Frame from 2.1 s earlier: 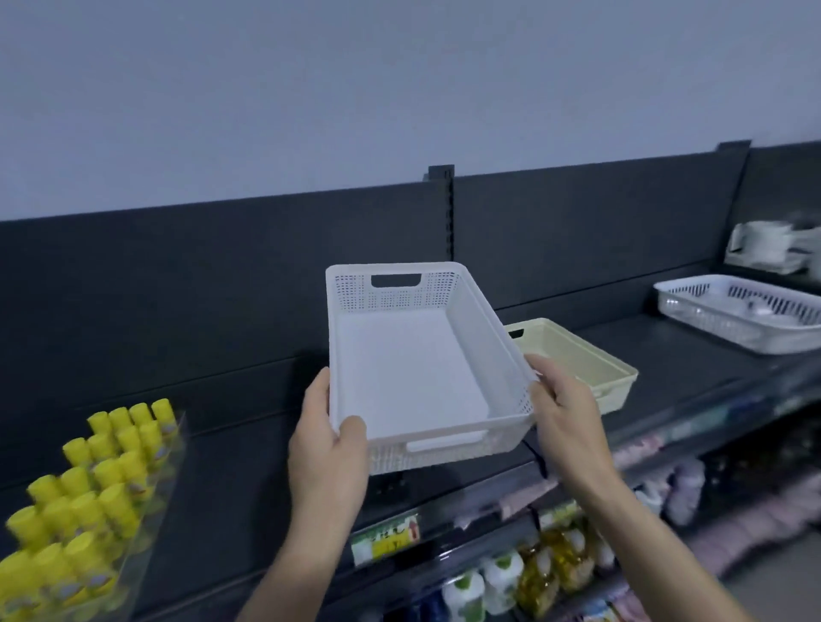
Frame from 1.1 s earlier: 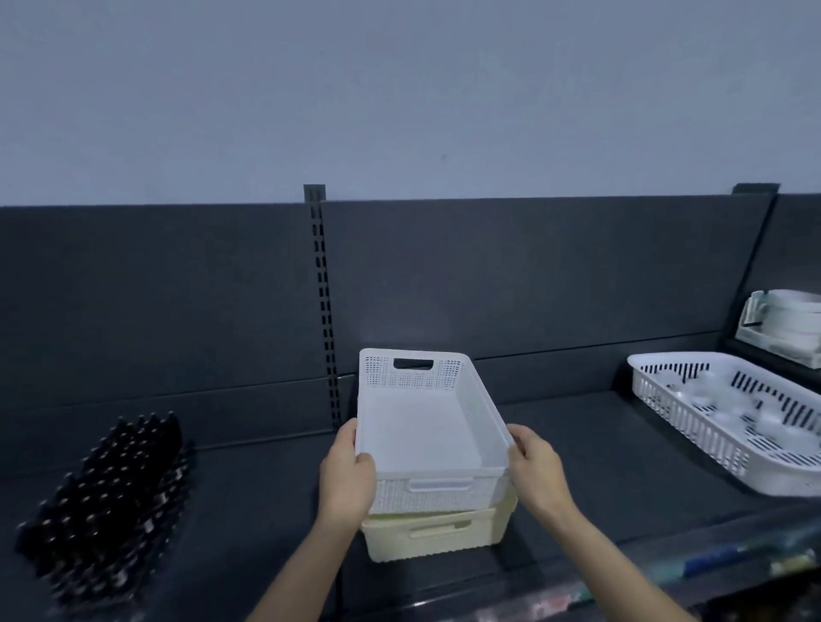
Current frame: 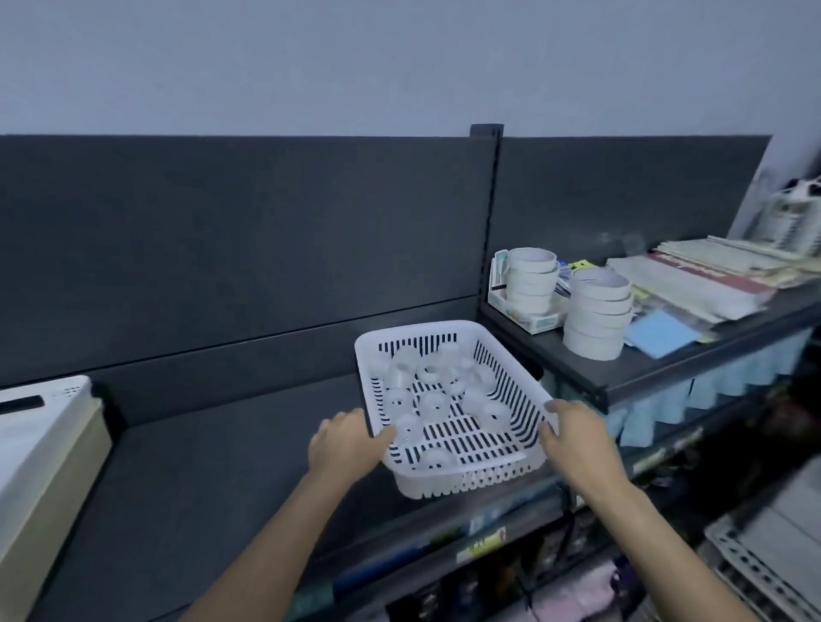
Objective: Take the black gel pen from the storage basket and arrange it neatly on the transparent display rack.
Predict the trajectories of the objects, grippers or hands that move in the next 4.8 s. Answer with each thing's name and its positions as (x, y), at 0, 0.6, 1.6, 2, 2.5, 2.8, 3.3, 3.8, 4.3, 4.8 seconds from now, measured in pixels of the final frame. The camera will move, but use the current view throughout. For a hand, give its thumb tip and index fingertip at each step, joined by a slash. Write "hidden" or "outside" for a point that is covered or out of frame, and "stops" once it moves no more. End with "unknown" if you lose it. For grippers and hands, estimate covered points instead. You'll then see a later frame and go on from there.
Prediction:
white slotted basket: (449, 407) (437, 415) hidden hidden hidden hidden hidden hidden hidden outside
left hand: (392, 424)/(375, 436) (369, 461)/(366, 438) unknown
right hand: (544, 420)/(547, 409) (539, 428)/(527, 409) unknown

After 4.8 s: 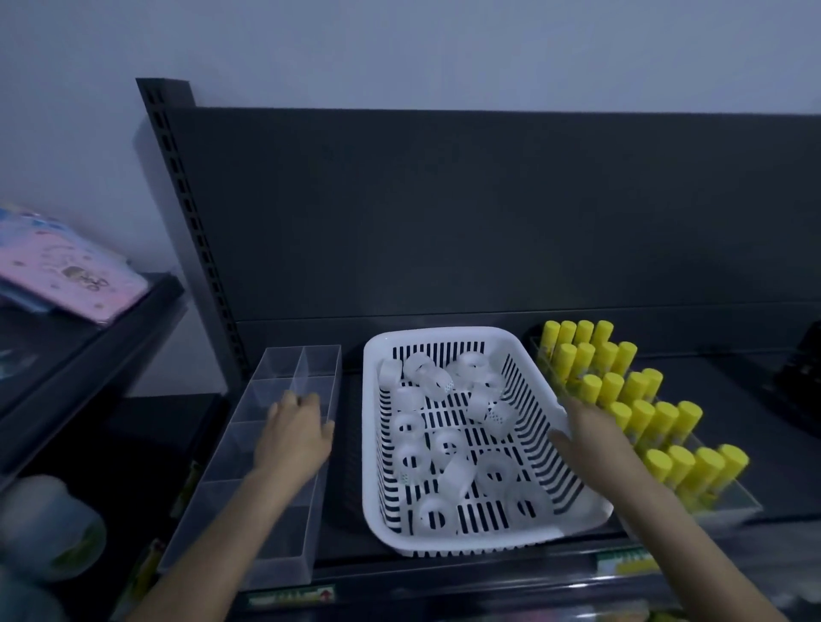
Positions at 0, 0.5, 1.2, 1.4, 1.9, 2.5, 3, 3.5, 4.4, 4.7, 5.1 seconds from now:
clear tape roll: hidden hidden (465, 366) (469, 364) (390, 343) (278, 368) (279, 376) (279, 385) hidden hidden hidden
clear tape roll: hidden hidden hidden hidden (299, 336) (204, 361) (245, 353) (281, 359) hidden hidden hidden
clear tape roll: hidden hidden hidden hidden (304, 353) (217, 384) (243, 375) (225, 372) (263, 365) (277, 367) (284, 370)
clear tape roll: hidden hidden hidden hidden hidden hidden hidden hidden hidden (302, 350) (319, 377)
left hand: (330, 414)/(318, 398) (330, 378)/(338, 377) (438, 384)/(429, 358) (442, 390)/(435, 364) (337, 353)/(313, 326) (223, 381)/(209, 342) (250, 376)/(246, 333) (240, 375)/(228, 349) (265, 370)/(248, 349) (286, 370)/(276, 343) (238, 392)/(248, 400)
right hand: (550, 427)/(556, 400) (508, 375)/(503, 360) (468, 370)/(471, 351) (471, 363)/(477, 345) (390, 348)/(396, 330) (282, 375)/(290, 365) (245, 338)/(251, 353) (277, 366)/(286, 350) (267, 343)/(274, 336) (289, 351)/(303, 347) (322, 367)/(326, 366)

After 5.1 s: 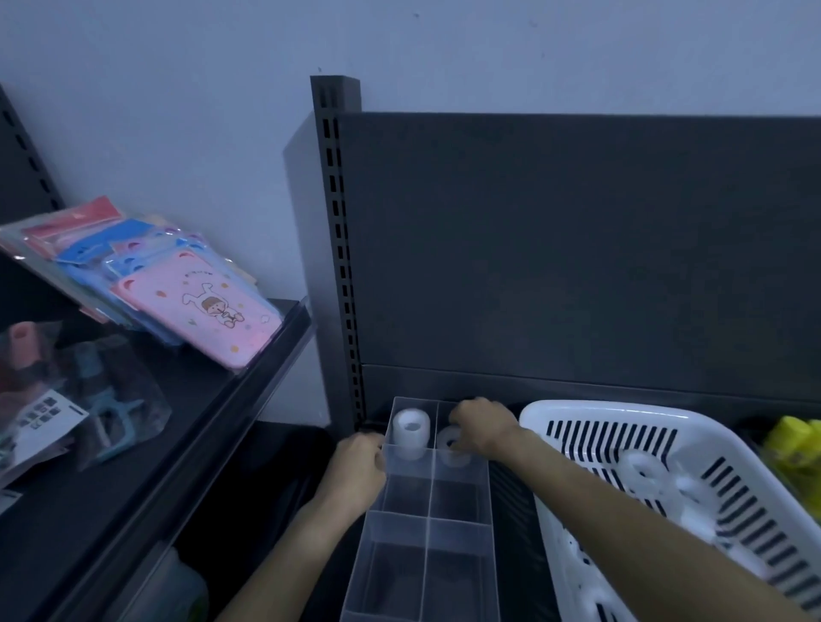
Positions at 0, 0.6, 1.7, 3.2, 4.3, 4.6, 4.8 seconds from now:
clear tape roll: hidden (654, 477) (664, 478) (457, 428) (458, 433) (459, 441) (459, 441)
clear tape roll: hidden hidden (594, 466) (362, 446) (377, 442) (382, 437) (388, 439)
clear tape roll: hidden hidden hidden (366, 464) (381, 460) stops
left hand: (364, 457)/(376, 472) (564, 453)/(568, 446) (605, 463)/(586, 429) (382, 479)/(371, 439) (396, 472)/(386, 432) (400, 469)/(392, 427) (408, 468)/(397, 425)
right hand: (457, 433)/(467, 437) (688, 454)/(684, 455) (676, 496)/(674, 460) (459, 441)/(472, 431) (462, 438)/(480, 436) (427, 425)/(442, 420) (374, 460)/(376, 438)

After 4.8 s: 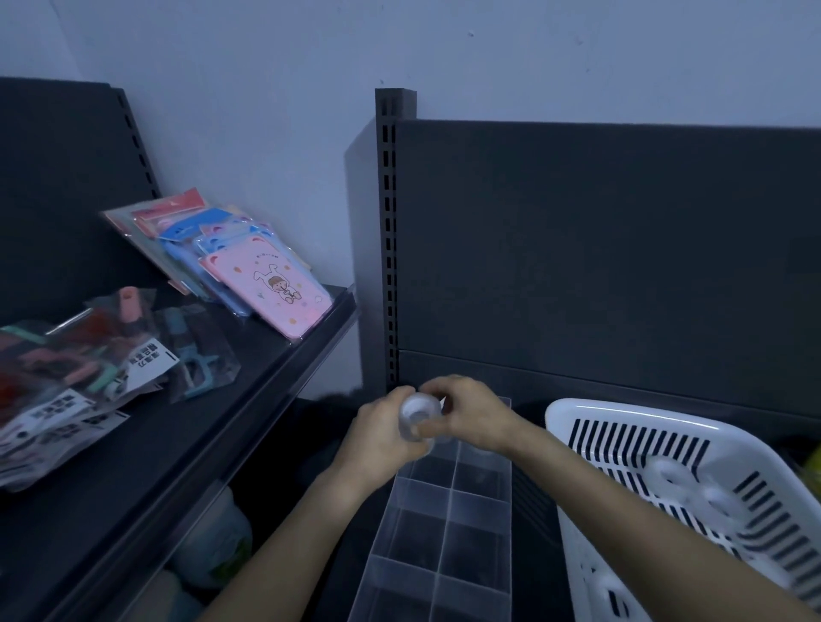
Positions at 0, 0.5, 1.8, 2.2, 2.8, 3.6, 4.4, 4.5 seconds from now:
clear tape roll: (419, 413) (425, 449) hidden hidden hidden hidden hidden hidden
clear tape roll: (416, 431) (368, 440) (432, 456) stops
clear tape roll: hidden hidden (673, 599) (673, 599) (700, 566) (569, 450) (468, 467) (470, 475)
clear tape roll: hidden hidden (603, 541) (603, 541) (620, 535) (467, 433) (425, 459) (426, 460)
clear tape roll: hidden hidden (616, 603) (616, 603) (615, 587) (470, 495) (392, 511) (393, 514)
left hand: (436, 440)/(428, 402) (374, 452)/(371, 422) (440, 454)/(427, 455) (578, 469)/(576, 446) (658, 611)/(641, 496) (503, 484)/(475, 390) (423, 502)/(435, 420) (426, 504)/(439, 422)
right hand: (406, 428)/(409, 411) (425, 454)/(441, 435) (606, 469)/(595, 481) (693, 530)/(688, 536) (695, 582)/(717, 572) (564, 462)/(561, 415) (466, 471)/(469, 449) (467, 472)/(468, 449)

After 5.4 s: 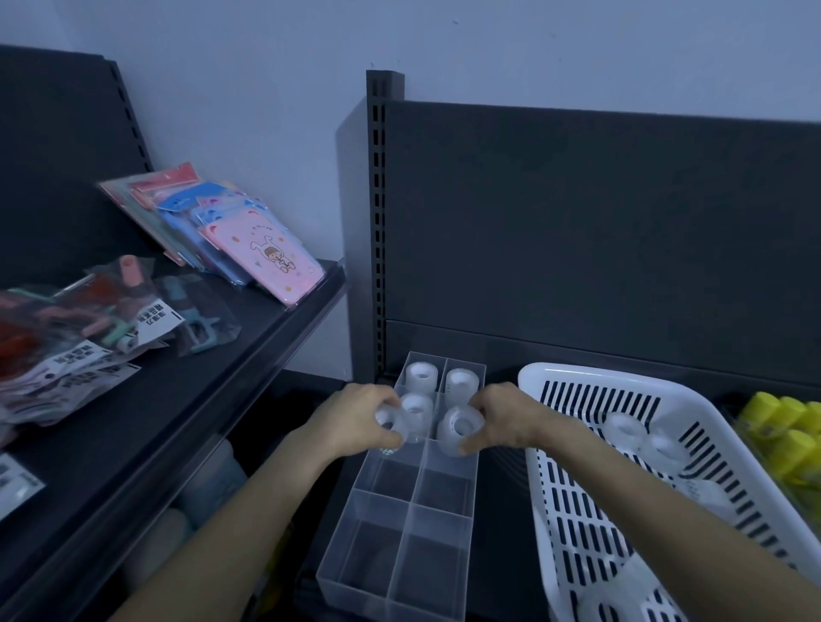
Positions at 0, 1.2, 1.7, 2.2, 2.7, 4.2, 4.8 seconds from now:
clear tape roll: (390, 425) (397, 442) (396, 445) (397, 469) hidden (393, 479) (393, 479)
clear tape roll: hidden hidden hidden hidden hidden (748, 552) (733, 509)
clear tape roll: hidden hidden hidden hidden hidden (682, 473) (659, 456)
clear tape roll: hidden hidden hidden hidden hidden (670, 503) (648, 481)
left hand: (398, 438)/(399, 407) (404, 466)/(388, 443) (398, 467)/(387, 443) (402, 480)/(389, 463) (491, 442)/(481, 437) (687, 490)/(671, 438) (652, 484)/(664, 430)
right hand: (456, 448)/(482, 432) (444, 424)/(463, 410) (451, 430)/(470, 422) (452, 421)/(472, 407) (597, 460)/(600, 441) (739, 571)/(752, 550) (726, 514)/(718, 454)

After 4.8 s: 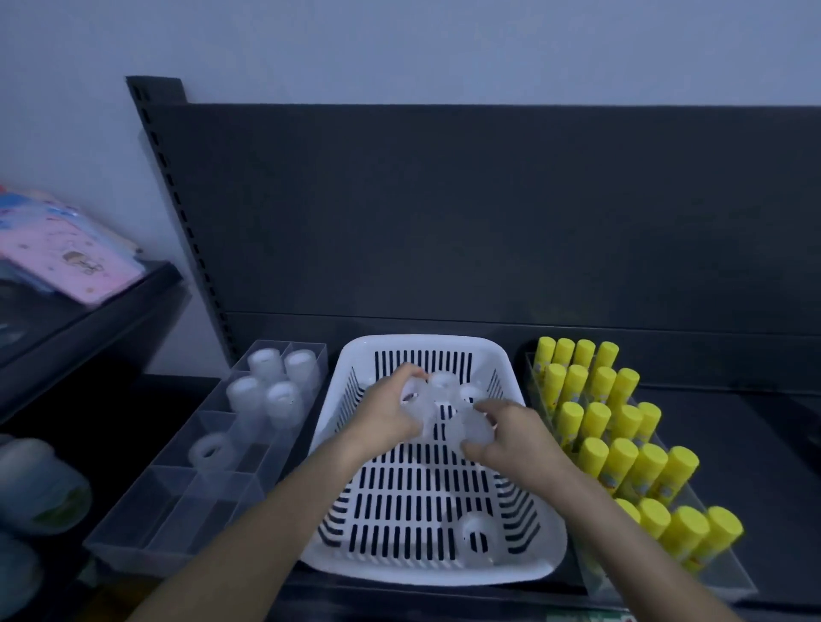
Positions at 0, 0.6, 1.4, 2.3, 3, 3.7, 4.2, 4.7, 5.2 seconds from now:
clear tape roll: (470, 431) (203, 414) (195, 427) (249, 458) hidden hidden hidden hidden hidden
clear tape roll: (416, 396) (99, 409) (132, 408) (171, 420) (256, 447) stops
clear tape roll: (422, 421) (133, 429) (162, 424) (175, 451) (190, 446) (204, 441) stops
clear tape roll: (478, 539) hidden hidden hidden hidden (468, 537) (510, 442) (510, 427) (456, 428)
clear tape roll: (485, 433) (485, 433) (485, 433) (485, 433) (485, 433) (485, 433) (482, 424) (472, 418) (394, 419)
left hand: (416, 421)/(429, 375) (107, 419)/(117, 380) (141, 433)/(136, 381) (171, 442)/(186, 396) (242, 450)/(233, 445) (407, 447)/(417, 421) (490, 432)/(489, 404) (456, 410)/(478, 403) (389, 410)/(390, 404)
right hand: (456, 434)/(471, 389) (187, 429)/(212, 409) (175, 430)/(205, 398) (243, 450)/(256, 427) (337, 436)/(341, 432) (461, 545)/(485, 529) (500, 450)/(507, 401) (498, 429)/(509, 384) (446, 431)/(455, 385)

